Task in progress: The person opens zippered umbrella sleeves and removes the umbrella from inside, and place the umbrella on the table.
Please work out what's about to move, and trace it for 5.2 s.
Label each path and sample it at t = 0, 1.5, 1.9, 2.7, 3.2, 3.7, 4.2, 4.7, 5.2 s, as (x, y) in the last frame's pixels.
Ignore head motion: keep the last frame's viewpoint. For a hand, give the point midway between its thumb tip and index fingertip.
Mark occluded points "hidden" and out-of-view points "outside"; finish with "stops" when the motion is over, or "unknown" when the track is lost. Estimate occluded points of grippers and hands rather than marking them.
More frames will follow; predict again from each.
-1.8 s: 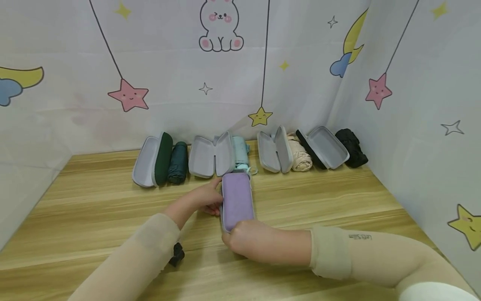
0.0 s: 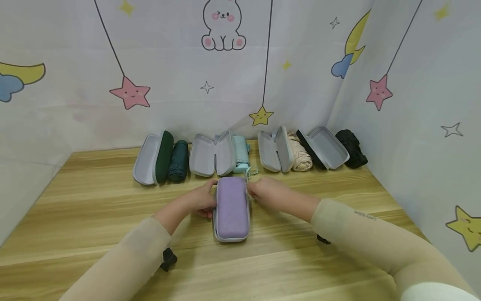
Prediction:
purple zippered umbrella case: (232, 209) (245, 209) (250, 211) (253, 210) (253, 211) (252, 211) (234, 211) (231, 208) (230, 208)
folded lilac umbrella: hidden (234, 207) (238, 210) (239, 209) (240, 209) (240, 205) (250, 190) (268, 195) (264, 202)
left hand: (213, 192) (216, 185) (219, 194) (219, 191) (223, 191) (219, 187) (211, 186) (205, 186) (202, 188)
right hand: (249, 194) (232, 200) (229, 192) (231, 190) (232, 192) (234, 188) (244, 170) (260, 175) (256, 186)

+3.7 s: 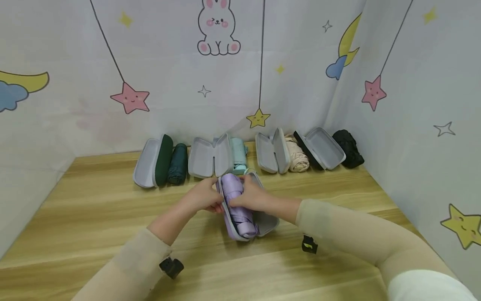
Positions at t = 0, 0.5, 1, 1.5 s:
purple zippered umbrella case: (249, 212) (231, 211) (228, 209) (227, 209)
folded lilac umbrella: (238, 206) (246, 190) (264, 195) (261, 203)
left hand: (216, 188) (208, 187) (202, 187) (200, 189)
right hand: (231, 189) (240, 170) (256, 176) (253, 186)

